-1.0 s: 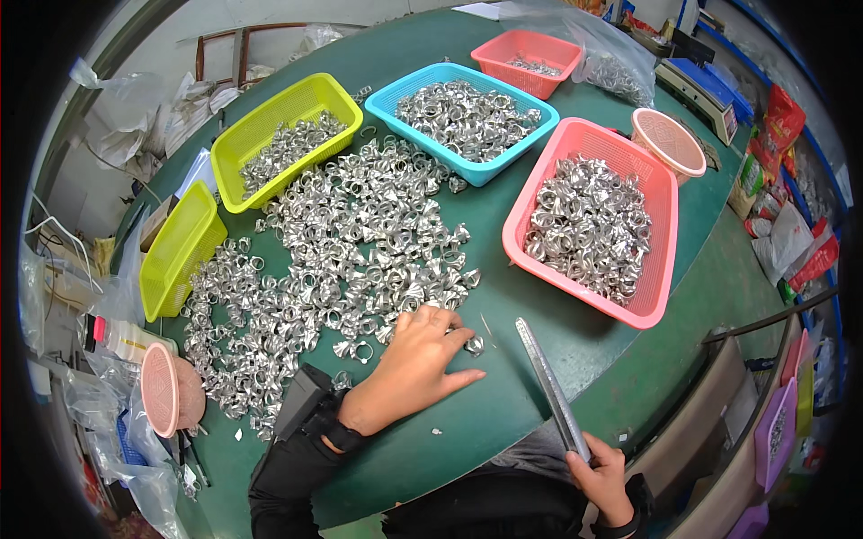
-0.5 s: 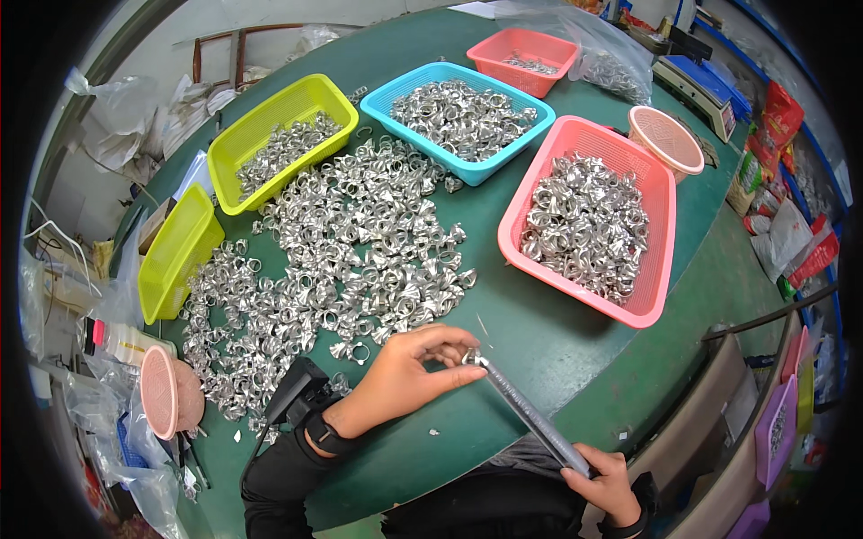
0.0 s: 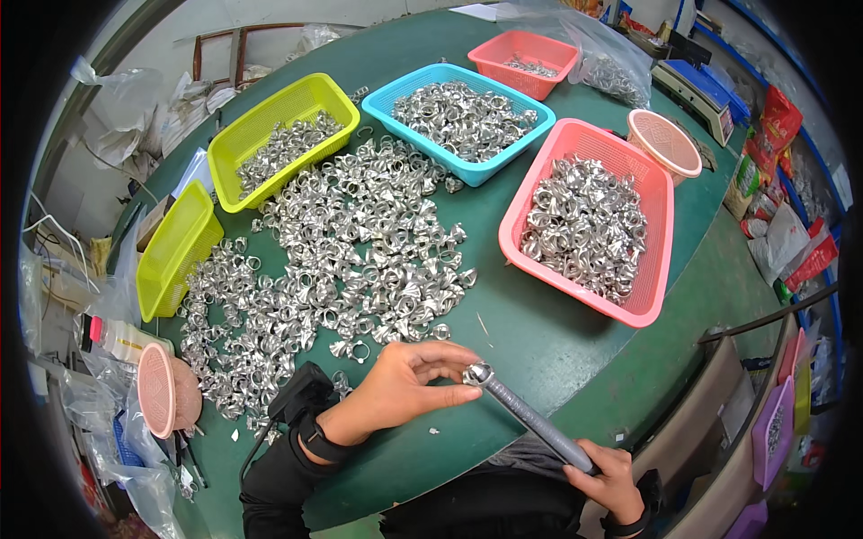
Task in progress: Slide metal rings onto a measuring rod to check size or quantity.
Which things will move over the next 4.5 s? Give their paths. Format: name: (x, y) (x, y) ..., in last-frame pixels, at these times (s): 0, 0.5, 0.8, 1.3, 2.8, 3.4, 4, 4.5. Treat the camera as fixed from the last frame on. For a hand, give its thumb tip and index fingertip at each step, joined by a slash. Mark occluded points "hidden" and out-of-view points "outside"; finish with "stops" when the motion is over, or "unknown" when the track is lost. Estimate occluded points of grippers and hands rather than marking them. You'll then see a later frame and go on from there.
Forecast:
tapered metal ring-sizing rod: (538, 422) (516, 397) (510, 392) (519, 426) (527, 426) (505, 400) (507, 417) (501, 399)
silver metal ring: (476, 375) (500, 393) (494, 386) (418, 343) hidden hidden hidden hidden
silver metal ring: (440, 331) (440, 331) (440, 331) (440, 331) (470, 389) (491, 396) (498, 416) (487, 393)
left hand: (470, 398)/(479, 365) (492, 421)/(494, 397) (487, 417)/(484, 390) (420, 356)/(415, 346) (466, 406)/(474, 381) (490, 414)/(492, 394) (483, 429)/(494, 399) (487, 403)/(486, 399)
right hand: (565, 468)/(573, 447) (541, 464)/(545, 439) (536, 461)/(537, 440) (547, 479)/(547, 459) (562, 471)/(568, 450) (534, 468)/(536, 445) (540, 466)/(549, 439) (531, 473)/(531, 450)

